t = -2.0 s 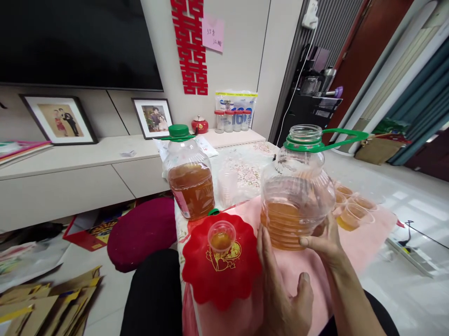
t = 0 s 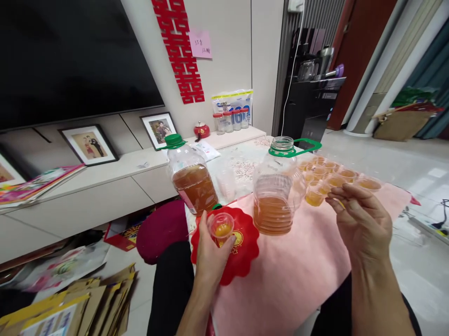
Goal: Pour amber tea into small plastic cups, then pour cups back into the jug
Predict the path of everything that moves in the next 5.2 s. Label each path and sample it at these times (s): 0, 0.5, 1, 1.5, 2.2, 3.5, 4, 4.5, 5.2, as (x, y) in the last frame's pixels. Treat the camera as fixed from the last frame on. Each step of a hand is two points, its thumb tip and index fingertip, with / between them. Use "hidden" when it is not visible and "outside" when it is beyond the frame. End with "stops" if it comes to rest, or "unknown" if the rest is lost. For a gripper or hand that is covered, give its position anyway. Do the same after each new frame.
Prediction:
small clear plastic cup of tea: (222, 228) (222, 227) (246, 246) (280, 260) hidden (338, 211) stops
left hand: (233, 232)/(204, 211) (232, 230)/(209, 211) (257, 250)/(227, 215) (286, 266)/(260, 226) (290, 266)/(270, 232) (286, 271)/(277, 245) (289, 271)/(280, 247) stops
right hand: (344, 199)/(345, 187) (325, 222)/(320, 220) (276, 235)/(280, 250) (293, 246)/(299, 256) unknown

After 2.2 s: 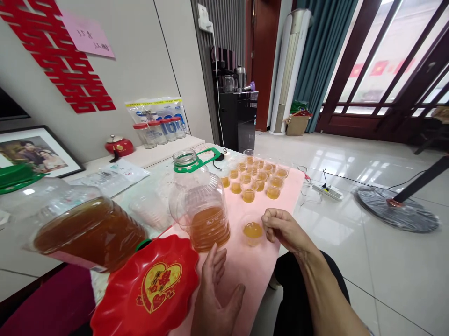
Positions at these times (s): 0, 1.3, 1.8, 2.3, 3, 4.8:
left hand: (233, 277)/(213, 248) (232, 283)/(223, 258) (235, 282)/(226, 258) (238, 282)/(227, 258) (236, 283)/(226, 258) (168, 225)/(168, 228)

